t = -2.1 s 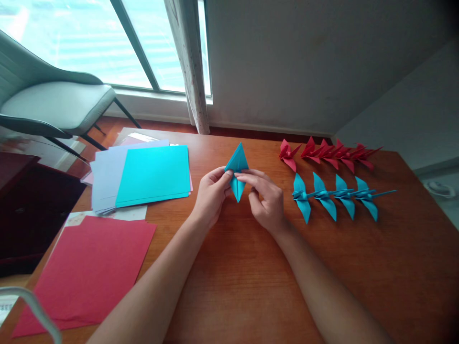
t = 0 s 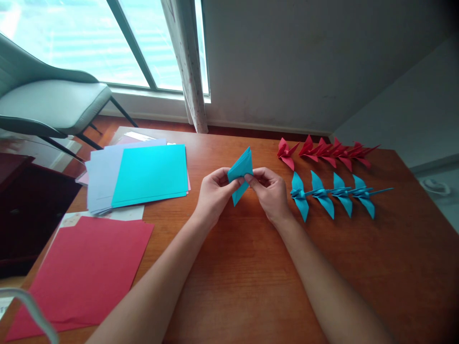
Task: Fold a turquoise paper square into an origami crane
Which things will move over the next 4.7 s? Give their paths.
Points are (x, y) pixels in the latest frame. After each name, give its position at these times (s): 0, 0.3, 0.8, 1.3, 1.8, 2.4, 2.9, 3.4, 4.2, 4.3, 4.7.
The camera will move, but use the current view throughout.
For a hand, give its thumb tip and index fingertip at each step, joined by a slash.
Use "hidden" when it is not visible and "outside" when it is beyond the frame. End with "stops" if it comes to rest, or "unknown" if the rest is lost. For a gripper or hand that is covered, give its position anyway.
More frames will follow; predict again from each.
partly folded turquoise origami paper: (241, 174) (249, 182) (251, 186) (255, 181) (259, 177) (260, 176) (255, 172) (248, 176) stops
left hand: (249, 180)/(242, 177) (255, 188)/(246, 174) (253, 179)/(249, 187) (259, 194)/(254, 187) (253, 181)/(252, 178) (250, 188)/(255, 168) (241, 185)/(252, 170) (249, 177)/(255, 180) (249, 179)/(251, 176) (251, 180)/(251, 177) (254, 183)/(253, 183)
right hand: (246, 176)/(246, 177) (243, 178)/(246, 180) (253, 170)/(258, 186) (261, 165)/(265, 181) (269, 162)/(272, 181) (264, 165)/(268, 183) (268, 168)/(256, 180) (255, 170)/(251, 174) (246, 174)/(243, 173) (247, 174)/(246, 169) (259, 169)/(262, 162)

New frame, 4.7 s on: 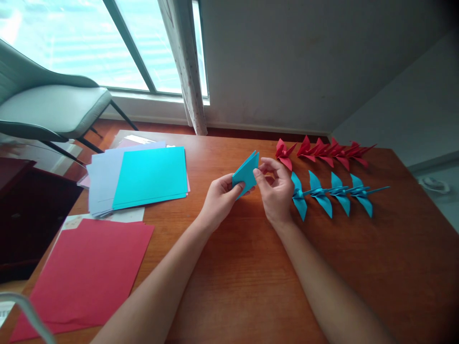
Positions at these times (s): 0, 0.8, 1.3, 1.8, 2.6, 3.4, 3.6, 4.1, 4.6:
partly folded turquoise origami paper: (245, 175) (246, 175) (251, 179) (248, 177) (233, 175) (239, 175) (239, 175) (239, 175) (243, 175)
left hand: (252, 184)/(251, 183) (251, 184)/(250, 187) (249, 191)/(252, 192) (250, 187)/(251, 186) (233, 176)/(232, 180) (239, 175)/(242, 177) (245, 178)/(246, 176) (244, 177)/(244, 172) (242, 173)/(242, 177)
right hand: (256, 170)/(260, 163) (257, 171)/(262, 158) (267, 167)/(269, 159) (260, 174)/(269, 165) (238, 194)/(222, 178) (242, 176)/(241, 172) (241, 178)/(241, 173) (244, 177)/(245, 176) (250, 174)/(248, 176)

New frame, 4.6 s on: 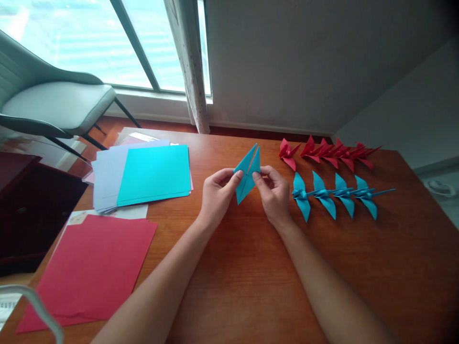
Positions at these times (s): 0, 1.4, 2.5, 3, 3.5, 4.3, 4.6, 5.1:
partly folded turquoise origami paper: (247, 174) (250, 180) (260, 173) (253, 180) (251, 175) (246, 204) (249, 215) (245, 221)
left hand: (246, 172)/(246, 176) (256, 182)/(247, 190) (262, 187)/(255, 190) (259, 185)/(255, 190) (256, 182)/(252, 183) (233, 204)/(233, 198) (235, 232)/(243, 222) (241, 240)/(244, 234)
right hand: (254, 174)/(251, 175) (251, 175)/(251, 183) (261, 168)/(261, 180) (263, 166)/(259, 179) (280, 162)/(277, 164) (256, 201)/(258, 190) (258, 210)/(255, 208) (257, 235)/(252, 229)

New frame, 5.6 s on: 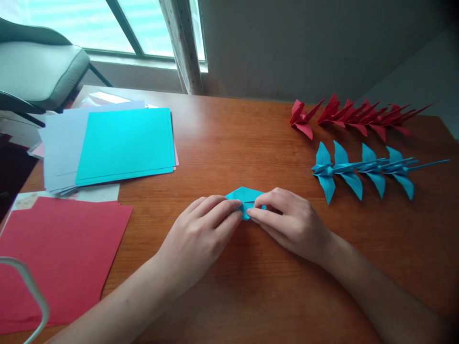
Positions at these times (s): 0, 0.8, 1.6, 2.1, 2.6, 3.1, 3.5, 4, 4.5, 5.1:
left hand: (238, 223)/(244, 216) (238, 212)/(244, 211) (240, 208)/(244, 208) (241, 207)/(244, 207) (242, 208)/(245, 206) (229, 211)/(244, 205) (236, 208)/(245, 204) (237, 210)/(245, 205) (242, 208)/(244, 204) (224, 214)/(242, 201)
right hand: (259, 217)/(249, 215) (256, 207)/(252, 211) (255, 207)/(252, 211) (258, 207)/(249, 208) (252, 207)/(250, 207) (253, 208)/(249, 207) (248, 210)/(248, 206) (263, 209)/(247, 208) (257, 209)/(250, 208) (263, 207)/(258, 191)

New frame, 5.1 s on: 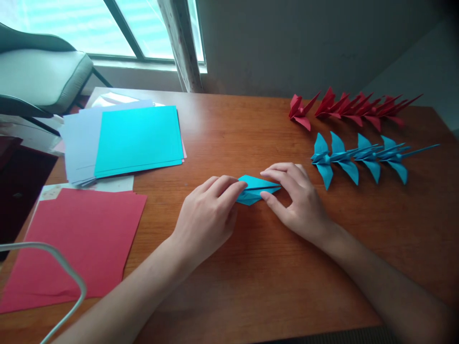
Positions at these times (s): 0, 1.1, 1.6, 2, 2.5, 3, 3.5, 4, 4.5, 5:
left hand: (230, 200)/(246, 188) (244, 207)/(246, 202) (239, 208)/(247, 201) (247, 209)/(246, 199) (241, 213)/(245, 192) (232, 203)/(243, 191) (236, 205)/(244, 199) (242, 207)/(247, 202) (245, 202)/(246, 200) (245, 202)/(246, 200)
right hand: (265, 192)/(260, 177) (276, 186)/(266, 177) (268, 193)/(257, 185) (262, 208)/(258, 211) (266, 199)/(255, 190) (266, 198)/(267, 198) (266, 201)/(256, 199) (261, 205)/(256, 202) (258, 204)/(255, 201) (259, 199)/(254, 200)

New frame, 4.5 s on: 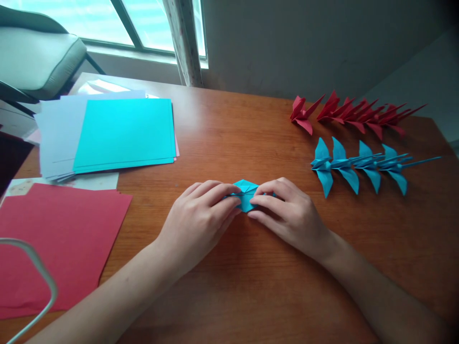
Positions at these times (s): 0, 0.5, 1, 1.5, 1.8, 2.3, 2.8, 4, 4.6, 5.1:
left hand: (239, 208)/(240, 205) (240, 208)/(241, 205) (237, 201)/(240, 204) stops
right hand: (254, 210)/(251, 207) (254, 205)/(249, 205) (255, 202)/(253, 205) (254, 198)/(255, 203) (255, 198)/(256, 203) unknown

